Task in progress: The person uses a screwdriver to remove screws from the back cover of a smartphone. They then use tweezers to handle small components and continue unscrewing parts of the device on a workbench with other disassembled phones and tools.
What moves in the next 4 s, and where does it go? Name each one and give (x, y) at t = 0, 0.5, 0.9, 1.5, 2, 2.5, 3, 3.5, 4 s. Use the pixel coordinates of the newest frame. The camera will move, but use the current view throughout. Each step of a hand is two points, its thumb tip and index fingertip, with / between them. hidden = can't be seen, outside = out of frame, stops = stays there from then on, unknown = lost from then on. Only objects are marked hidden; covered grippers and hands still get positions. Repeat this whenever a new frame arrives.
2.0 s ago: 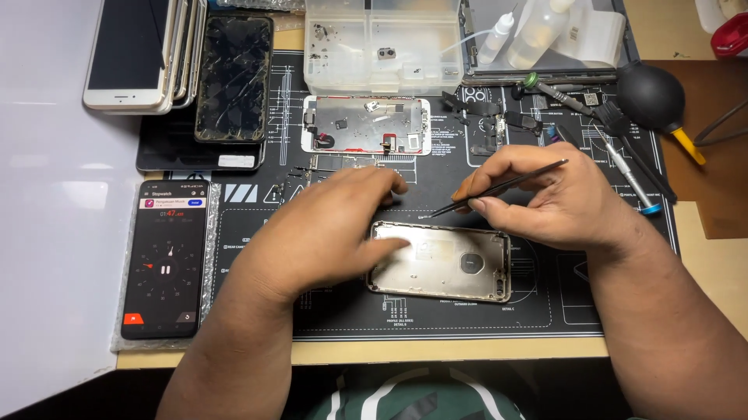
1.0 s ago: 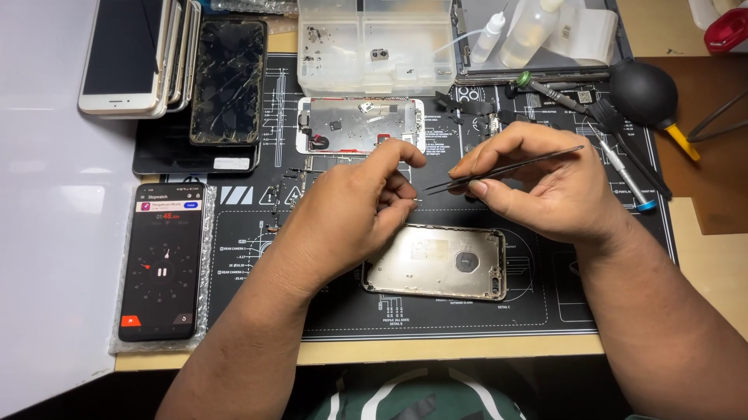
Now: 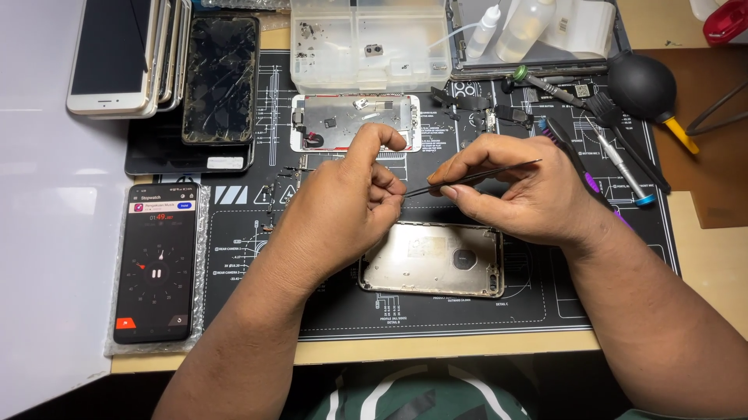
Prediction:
silver phone back cover: (430, 259) (430, 259) (430, 259) (425, 261) (426, 259) (424, 259) (430, 264) (437, 272) (439, 284)
black tweezers: (473, 177) (471, 179) (462, 208) (412, 236) (409, 228) (402, 229) (580, 110) (562, 164) (544, 190)
left hand: (393, 201)/(399, 153) (391, 206)/(398, 165) (360, 201)/(377, 173) (361, 219)/(385, 194) (373, 220)/(394, 199) (372, 222)/(394, 202) (373, 219)/(391, 205) (372, 232)/(386, 219) (373, 266)/(377, 250)
right hand: (450, 192)/(445, 180) (451, 191)/(448, 180) (447, 211)/(439, 200) (423, 234)/(424, 225) (422, 233)/(422, 225) (428, 233)/(427, 224) (569, 128)/(581, 121) (563, 174)/(583, 158) (510, 213)/(522, 204)

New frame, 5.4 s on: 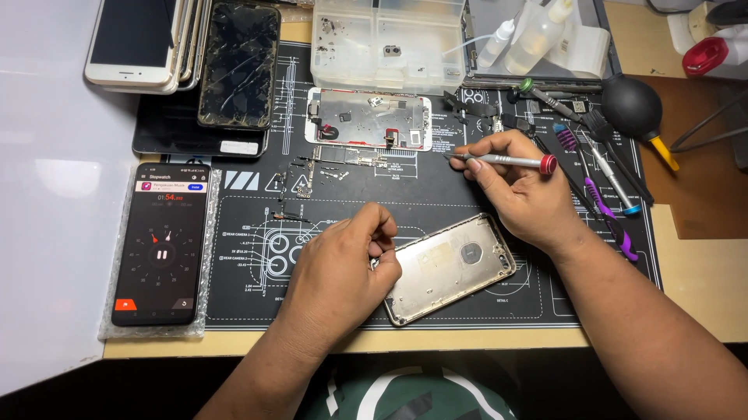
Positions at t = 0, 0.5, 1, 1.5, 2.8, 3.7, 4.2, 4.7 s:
silver screwdriver with red cap: (505, 160) (515, 164) (475, 320) (446, 312) stops
right hand: (468, 163)/(470, 152) (478, 167)/(480, 152) (450, 315)/(445, 294) (438, 309)/(439, 296) stops

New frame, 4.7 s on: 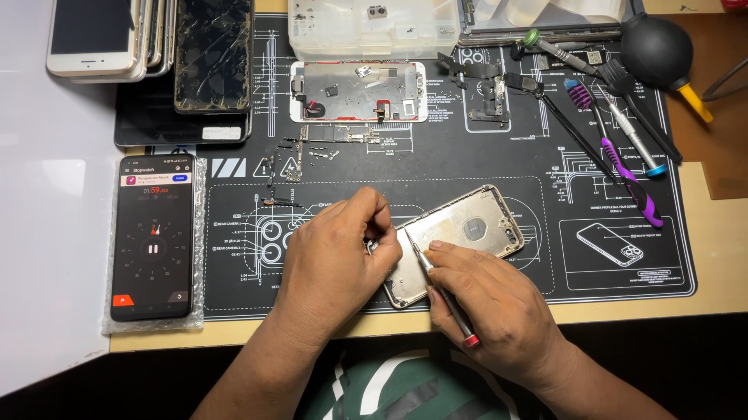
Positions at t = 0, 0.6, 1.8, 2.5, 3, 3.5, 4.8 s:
left hand: (386, 233)/(379, 230) (385, 232)/(376, 233) (386, 232)/(377, 233) (387, 234)/(378, 232) (386, 235)/(379, 232) (387, 231)/(386, 222) (391, 231)/(395, 229)
right hand: (431, 286)/(432, 273) (429, 286)/(430, 272) (434, 285)/(432, 282) (434, 286)/(425, 274) (430, 290)/(414, 277) (433, 283)/(413, 273) (443, 288)/(455, 271)

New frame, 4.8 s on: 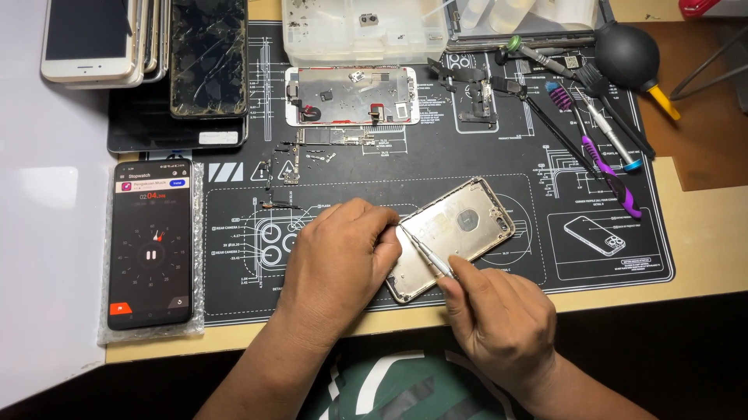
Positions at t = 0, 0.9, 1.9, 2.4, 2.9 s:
silver phone back cover: (445, 240) (445, 236) (442, 222) stops
right hand: (443, 281)/(454, 263) (444, 280)/(449, 258) (441, 269)/(449, 245) (450, 262)/(448, 254) (440, 262)/(450, 240)

